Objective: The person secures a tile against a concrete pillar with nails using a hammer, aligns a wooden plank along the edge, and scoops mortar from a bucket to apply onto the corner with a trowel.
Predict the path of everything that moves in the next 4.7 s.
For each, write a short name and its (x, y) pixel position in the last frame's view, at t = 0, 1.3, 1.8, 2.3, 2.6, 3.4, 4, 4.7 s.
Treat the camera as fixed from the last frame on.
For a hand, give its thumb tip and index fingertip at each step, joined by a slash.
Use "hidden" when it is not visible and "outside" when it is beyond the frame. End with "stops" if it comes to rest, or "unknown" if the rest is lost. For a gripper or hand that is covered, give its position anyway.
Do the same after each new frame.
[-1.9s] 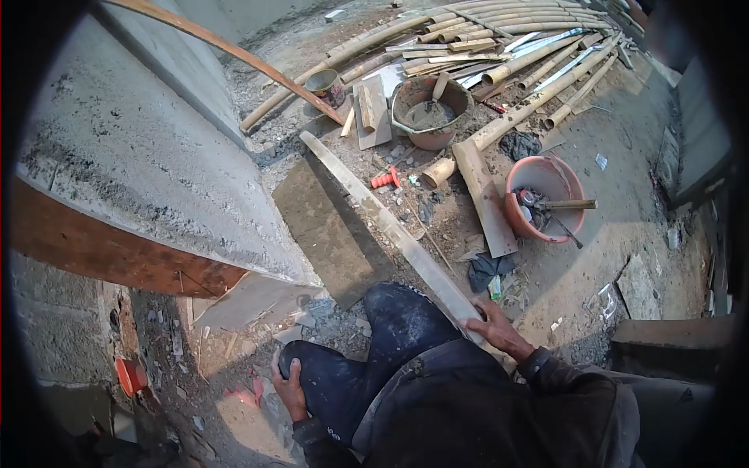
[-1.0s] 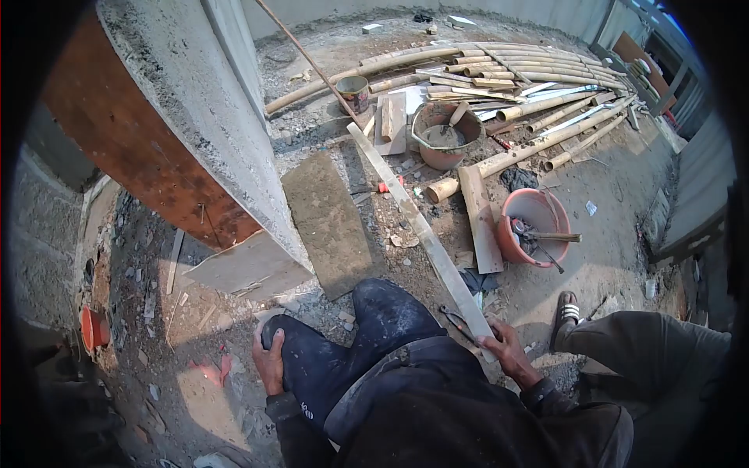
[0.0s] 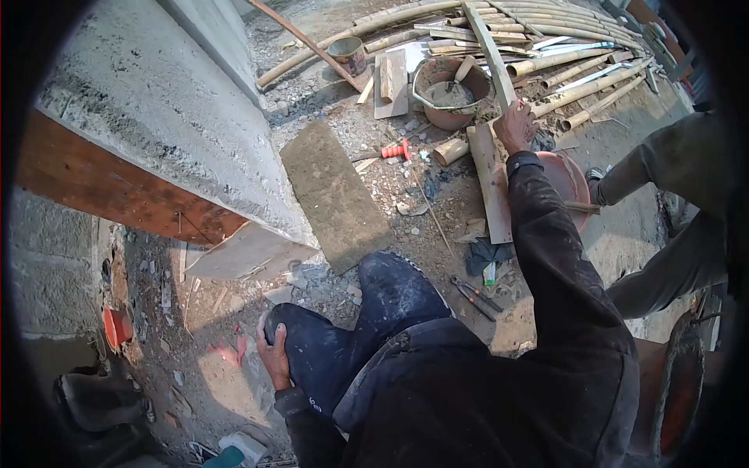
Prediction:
long wooden plank: (491, 54) (490, 79) stops
chisel with red handle: (393, 151) (503, 219) (565, 230) (551, 232) stops
brown mortar bucket: (452, 91) (452, 91) (452, 91) (452, 91) (438, 88) (407, 155) (424, 235) (432, 231)
trowel with wooden handle: (456, 80) (456, 80) (456, 80) (456, 80) (456, 80) (456, 80) (456, 80) (458, 184)
right hand: (503, 112)/(518, 105) (509, 232)/(510, 223) (525, 196)/(541, 175) (459, 98)/(456, 102) (435, 97)/(436, 97) (431, 182)/(435, 178) (445, 279)/(441, 282) (452, 213)/(456, 211)

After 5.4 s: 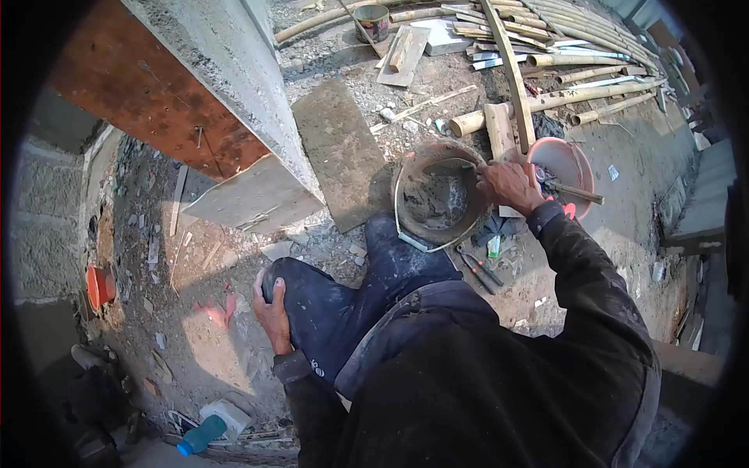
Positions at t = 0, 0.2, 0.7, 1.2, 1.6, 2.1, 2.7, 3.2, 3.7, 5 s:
trowel with wooden handle: (470, 168) (472, 145) (518, 195) (483, 174) (464, 186) (468, 176) (456, 185) (449, 209) (432, 201) (330, 155)
left hand: (280, 282)/(264, 271) (288, 276)/(265, 265) (404, 247)/(404, 241) (299, 290)/(261, 275) (312, 291)/(271, 272) (311, 290)/(269, 271) unknown
right hand: (481, 188)/(483, 176) (493, 176)/(502, 172) (498, 213)/(502, 217) (496, 174)/(500, 173) (478, 187)/(485, 186) (484, 177)/(490, 176) (466, 195)/(471, 195) (463, 205)/(471, 204) (462, 218)/(460, 227) (366, 163)/(358, 176)

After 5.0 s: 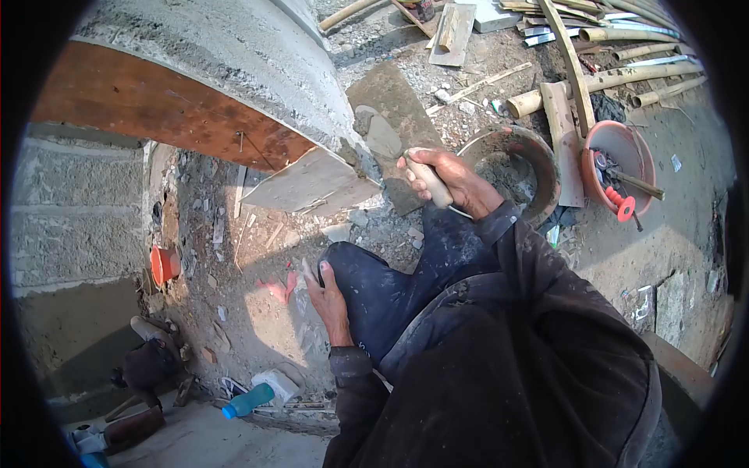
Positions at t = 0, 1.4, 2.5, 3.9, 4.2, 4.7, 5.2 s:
trowel with wooden handle: (385, 139) (417, 131) (370, 186) (391, 159) (475, 112) (491, 190) (498, 121)
left hand: (326, 264)/(305, 260) (305, 158)/(313, 169) (303, 159)/(315, 168) stops
right hand: (410, 153)/(403, 166) (427, 175)/(424, 178) (390, 188)/(388, 203) (397, 190)/(397, 188) (487, 172)/(493, 152) (514, 203)/(520, 203) (490, 176)/(498, 160)

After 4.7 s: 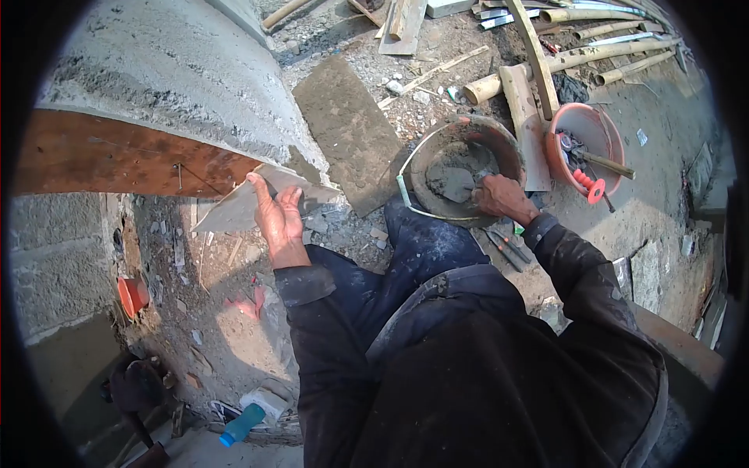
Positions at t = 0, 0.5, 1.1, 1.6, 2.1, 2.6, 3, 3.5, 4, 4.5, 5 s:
trowel with wooden handle: (454, 185) (461, 117) (314, 164) (312, 169) (297, 180) (485, 157) (478, 155) (474, 161) (462, 192) (462, 194) (435, 109)
left hand: (249, 176)/(267, 181) (250, 182)/(267, 184) (251, 182)/(266, 183) (251, 184)/(269, 181) (250, 182)/(269, 176) (255, 178)/(267, 173) (255, 179)/(261, 178) (265, 170)/(267, 170) (252, 180)/(266, 177) stops
right hand: (479, 197)/(486, 195) (457, 179)/(463, 159) (346, 187)/(345, 197) (335, 186)/(340, 200) (329, 201)/(331, 218) (502, 171)/(506, 169) (493, 173)/(502, 171) (486, 188)/(492, 182) (488, 193)/(494, 189) (490, 194)/(497, 195) (455, 172)/(450, 160)

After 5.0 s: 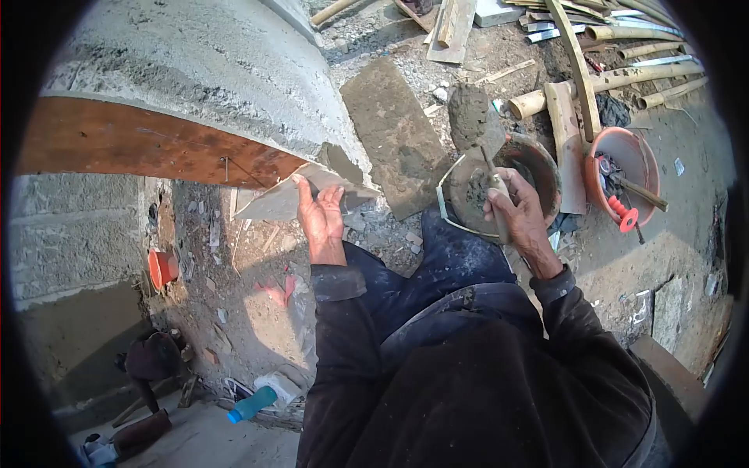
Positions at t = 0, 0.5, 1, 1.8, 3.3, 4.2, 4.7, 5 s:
trowel with wooden handle: (477, 126) (376, 130) (346, 180) (344, 239) (494, 211) (304, 137) (312, 182) (299, 137)
right hand: (492, 191)/(489, 178) (400, 187)/(399, 179) (384, 216)/(379, 233) (398, 248)/(400, 268) (521, 227)/(527, 227) (350, 207)/(353, 177) (353, 207)/(352, 223) (339, 146)/(333, 172)

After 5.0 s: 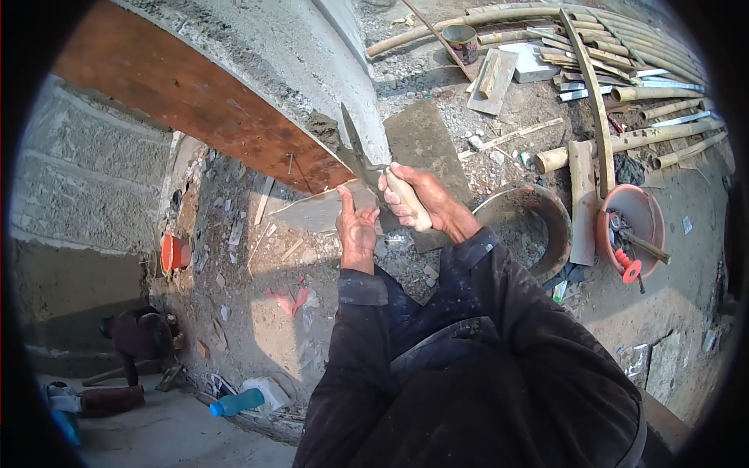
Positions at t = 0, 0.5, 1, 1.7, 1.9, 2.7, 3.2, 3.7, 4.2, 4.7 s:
trowel with wooden handle: (360, 152) (343, 189) (366, 183) (526, 256) (513, 257) (410, 92) (319, 106) (490, 207) (521, 238) (522, 155)
left hand: (339, 189)/(358, 188) (349, 202)/(360, 192) (338, 187)/(355, 183) (340, 186)/(354, 192) (340, 187)/(348, 192) (337, 192)/(359, 187) (341, 188)/(354, 183) (341, 193)/(348, 200) (340, 192)/(346, 207) (338, 197)/(352, 197)
right hand: (393, 167)/(384, 189) (389, 219)/(380, 229) (391, 199)/(387, 219) (542, 263)/(546, 263) (540, 263)/(544, 260) (406, 183)/(427, 157) (376, 151)/(362, 155) (522, 240)/(525, 227) (541, 254)/(543, 253) (548, 196)/(535, 198)

